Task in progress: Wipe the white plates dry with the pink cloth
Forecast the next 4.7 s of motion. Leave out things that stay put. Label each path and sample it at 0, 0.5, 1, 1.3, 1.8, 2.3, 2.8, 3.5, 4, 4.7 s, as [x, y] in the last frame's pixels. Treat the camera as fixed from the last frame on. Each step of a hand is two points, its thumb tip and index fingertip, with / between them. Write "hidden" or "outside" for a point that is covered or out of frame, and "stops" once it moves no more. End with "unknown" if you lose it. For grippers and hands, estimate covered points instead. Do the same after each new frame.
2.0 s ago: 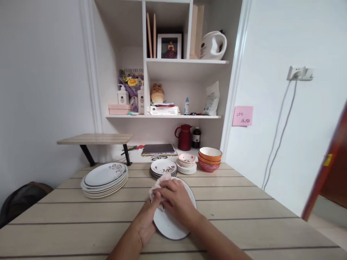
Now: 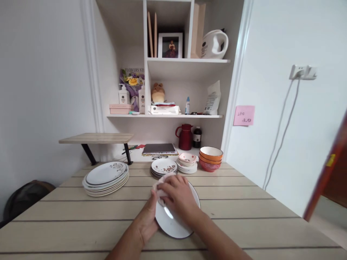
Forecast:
white floral plate with dark rim: [176, 206] [163, 192] [176, 205] [173, 200] [176, 207] [173, 204] [174, 205] [174, 206] [173, 204] [172, 202]
pink cloth: [164, 189] [173, 192] [166, 184] [179, 182] [163, 205] [175, 203] [192, 174] [174, 193] [173, 194] [170, 187]
left hand: [155, 188]/[170, 185] [153, 184]/[158, 181] [155, 185]/[169, 184] [154, 185]/[168, 185] [152, 185]/[172, 186] [161, 187]/[172, 188] [163, 188]/[168, 188] [165, 190]/[170, 188] [170, 194]/[172, 192] [170, 198]/[170, 188]
right hand: [164, 196]/[158, 188] [177, 198]/[173, 190] [169, 191]/[162, 184] [180, 184]/[176, 177] [164, 211]/[156, 205] [177, 211]/[170, 203] [195, 171]/[190, 168] [178, 191]/[177, 185] [194, 174]/[189, 169] [177, 192]/[171, 184]

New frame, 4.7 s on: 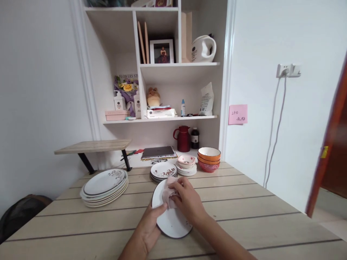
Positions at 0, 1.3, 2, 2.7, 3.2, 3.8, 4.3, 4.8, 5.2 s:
white floral plate with dark rim: [172, 208] [165, 201] [160, 198] [171, 206] [175, 212] [161, 198] [173, 206] [174, 212] [172, 210]
pink cloth: [170, 192] [167, 219] [173, 194] [174, 186] [165, 188] [168, 207] [173, 190] [164, 195] [167, 195]
left hand: [170, 203]/[170, 193] [157, 194]/[163, 190] [154, 192]/[156, 188] [163, 194]/[166, 189] [163, 194]/[168, 189] [153, 192]/[158, 187] [155, 192]/[168, 190] [155, 192]/[171, 190] [164, 197]/[167, 190]
right hand: [178, 197]/[171, 188] [174, 222]/[165, 217] [181, 198]/[175, 192] [181, 188]/[175, 184] [169, 193]/[164, 190] [175, 212]/[168, 206] [182, 194]/[174, 189] [174, 198]/[163, 193] [177, 192]/[172, 177]

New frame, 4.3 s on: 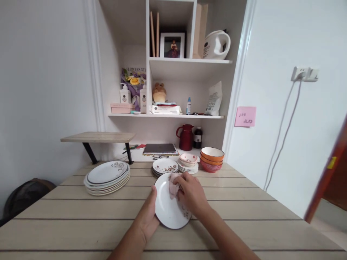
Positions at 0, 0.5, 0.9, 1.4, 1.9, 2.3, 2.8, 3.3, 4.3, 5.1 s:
white floral plate with dark rim: [173, 201] [175, 206] [173, 204] [176, 212] [174, 207] [179, 183] [162, 188] [172, 194] [174, 195] [174, 195]
pink cloth: [174, 186] [165, 189] [169, 189] [175, 198] [176, 194] [182, 178] [166, 184] [170, 187] [182, 179] [174, 181]
left hand: [157, 185]/[170, 185] [157, 185]/[172, 185] [166, 191]/[168, 185] [162, 187]/[174, 187] [156, 183]/[173, 184] [173, 196]/[174, 181] [164, 195]/[161, 184] [172, 203]/[171, 186] [169, 196]/[169, 185] [166, 189]/[172, 184]
right hand: [183, 190]/[176, 184] [175, 193]/[165, 187] [179, 187]/[175, 172] [178, 187]/[176, 188] [179, 187]/[178, 186] [185, 178]/[181, 176] [177, 183]/[178, 178] [175, 185]/[176, 177] [187, 184]/[183, 180] [181, 185]/[174, 179]

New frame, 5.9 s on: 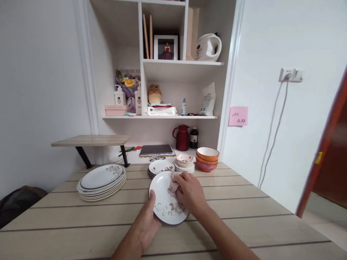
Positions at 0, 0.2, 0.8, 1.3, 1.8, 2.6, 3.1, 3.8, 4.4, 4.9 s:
white floral plate with dark rim: [170, 198] [159, 192] [160, 193] [173, 204] [169, 200] [171, 203] [169, 201] stops
pink cloth: [174, 183] [168, 201] [171, 193] [169, 185] [158, 194] [172, 190] [169, 194] stops
left hand: [157, 191]/[166, 187] [152, 189]/[159, 184] [152, 189]/[160, 184] [158, 192]/[170, 189] [149, 189]/[167, 187] [165, 197]/[167, 190] [164, 197]/[165, 190] stops
right hand: [180, 189]/[174, 181] [174, 203]/[168, 196] [178, 199]/[172, 191] [175, 188]/[169, 177] [161, 211]/[152, 203] [174, 189]/[168, 181] [186, 173]/[181, 171] [185, 190]/[179, 178] [186, 188]/[180, 178] [185, 182]/[182, 179]

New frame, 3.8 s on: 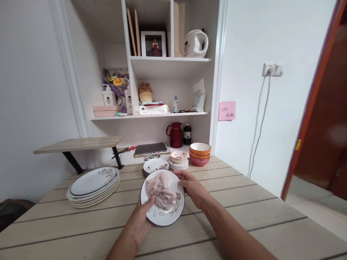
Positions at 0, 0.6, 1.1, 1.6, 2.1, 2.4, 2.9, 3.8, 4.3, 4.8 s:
white floral plate with dark rim: [163, 198] [163, 197] [165, 198] [165, 199] [163, 200] [166, 202] [167, 206] [152, 187] [172, 217] [171, 217]
pink cloth: [163, 191] [163, 191] [165, 192] [166, 192] [159, 190] [162, 180] [155, 180] [172, 187] [180, 190] [174, 187]
left hand: [158, 195]/[159, 188] [159, 195]/[159, 187] [160, 196]/[159, 187] [160, 196]/[161, 187] [159, 197]/[162, 189] [162, 202]/[164, 192] [163, 208]/[163, 193] [153, 190]/[154, 183] [154, 191]/[156, 181] [160, 198]/[163, 195]
right hand: [180, 187]/[173, 176] [180, 184]/[174, 175] [179, 179]/[176, 176] [180, 181]/[176, 169] [165, 196]/[156, 184] [167, 184]/[161, 171] [162, 185]/[153, 176] [167, 183]/[164, 179] [177, 190]/[174, 184] [172, 188]/[168, 181]

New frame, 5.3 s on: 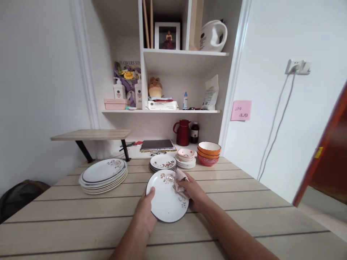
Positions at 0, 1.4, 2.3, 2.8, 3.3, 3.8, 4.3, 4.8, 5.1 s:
white floral plate with dark rim: [168, 196] [179, 220] [155, 188] [177, 210] [174, 201] [153, 186] [152, 186] [159, 189] [161, 189]
pink cloth: [182, 183] [180, 187] [173, 187] [185, 185] [183, 179] [170, 189] [196, 170] [176, 179] [165, 189]
left hand: [158, 186]/[160, 185] [170, 194]/[173, 198] [146, 185]/[147, 182] [165, 187]/[166, 179] [163, 188]/[164, 186] [145, 185]/[147, 182] [145, 184]/[145, 181] [154, 185]/[154, 181] [154, 183]/[156, 180]
right hand: [177, 182]/[176, 175] [179, 192]/[172, 178] [168, 184]/[170, 177] [181, 186]/[176, 176] [179, 180]/[177, 171] [165, 184]/[166, 183] [191, 166]/[192, 164] [173, 186]/[174, 169] [175, 197]/[166, 182]

